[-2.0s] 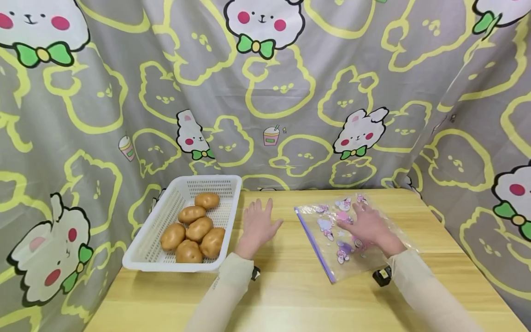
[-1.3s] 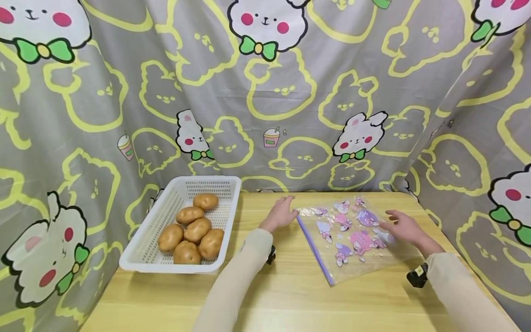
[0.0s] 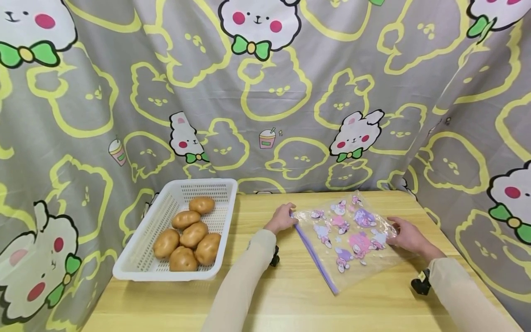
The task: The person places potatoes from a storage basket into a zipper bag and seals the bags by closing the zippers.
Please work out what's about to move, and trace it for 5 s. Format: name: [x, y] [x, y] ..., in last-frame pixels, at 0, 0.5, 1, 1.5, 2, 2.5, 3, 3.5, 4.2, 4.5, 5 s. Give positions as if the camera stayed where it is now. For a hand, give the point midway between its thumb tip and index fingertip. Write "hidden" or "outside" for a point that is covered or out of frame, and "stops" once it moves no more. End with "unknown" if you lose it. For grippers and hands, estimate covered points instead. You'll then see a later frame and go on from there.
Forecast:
clear printed zipper bag: [347, 239] [346, 244] [339, 244] [336, 245] [341, 244] [341, 241] [341, 237] [334, 230] [332, 228] [329, 227] [324, 224]
left hand: [298, 215] [297, 216] [294, 205] [294, 202] [299, 200] [298, 200] [298, 197] [297, 208] [293, 208] [296, 217] [294, 222]
right hand: [390, 232] [390, 231] [384, 241] [376, 238] [324, 240] [299, 249] [306, 242] [303, 235] [304, 226] [309, 221] [320, 209]

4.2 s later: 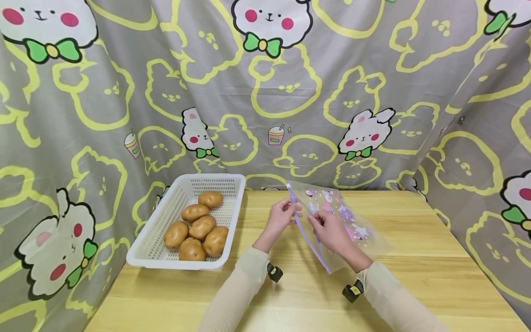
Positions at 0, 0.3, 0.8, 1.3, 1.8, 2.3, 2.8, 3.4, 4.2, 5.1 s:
clear printed zipper bag: [339, 225] [335, 224] [330, 221] [328, 219] [328, 218] [328, 220] [329, 221] stops
left hand: [300, 205] [303, 213] [301, 218] [298, 217] [291, 212] [285, 213] [286, 218] [286, 217] [253, 220] [224, 228]
right hand: [310, 222] [315, 217] [327, 206] [333, 202] [333, 199] [337, 201] [341, 201] [330, 204] stops

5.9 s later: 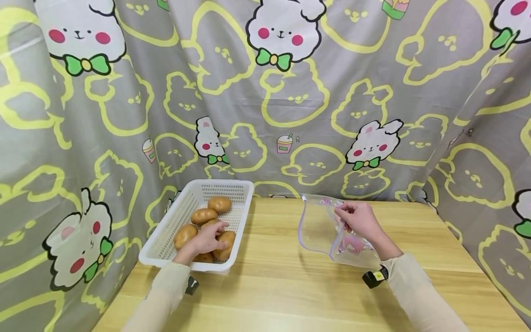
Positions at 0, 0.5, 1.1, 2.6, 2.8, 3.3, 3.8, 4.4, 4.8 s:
large oval potato: [225, 245] [225, 245] [224, 237] [285, 222] [296, 222] [307, 220] [312, 220] [319, 224] [322, 231]
left hand: [227, 236] [227, 239] [226, 232] [287, 214] [299, 215] [308, 214] [315, 217] stops

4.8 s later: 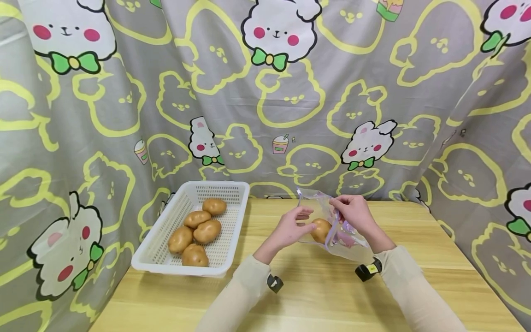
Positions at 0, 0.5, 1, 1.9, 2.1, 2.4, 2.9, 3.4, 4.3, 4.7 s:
plump brown potato: [195, 257] [195, 257] [195, 257] [195, 257] [196, 259] [199, 259] [201, 258] [203, 256] [205, 241] [212, 229]
left hand: [316, 219] [280, 223] [241, 227] [203, 246] [203, 247] [204, 252] [205, 255] [206, 257] [208, 238] [214, 225]

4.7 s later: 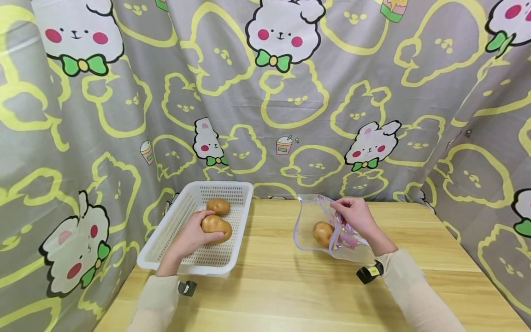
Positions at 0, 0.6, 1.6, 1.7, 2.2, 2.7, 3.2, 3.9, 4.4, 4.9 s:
plump brown potato: [217, 229] [244, 224] [298, 224] [302, 224] [310, 227] [314, 231] [314, 233] [320, 235] stops
left hand: [218, 224] [248, 219] [298, 218] [302, 218] [308, 221] [315, 227] [314, 229] [312, 226] [282, 211] [245, 201]

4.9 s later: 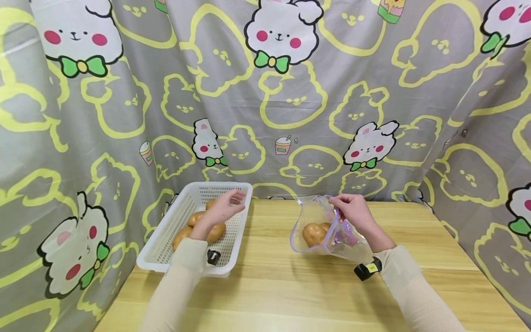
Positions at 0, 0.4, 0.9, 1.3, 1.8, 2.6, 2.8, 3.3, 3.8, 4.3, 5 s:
oblong brown potato: [213, 231] [213, 231] [213, 231] [213, 231] [214, 233] [215, 235] [215, 234] [216, 226] [223, 214] [239, 210] [269, 220]
left hand: [245, 201] [235, 211] [226, 220] [224, 223] [222, 226] [224, 229] [224, 230] [224, 219] [231, 206] [245, 201] [275, 210]

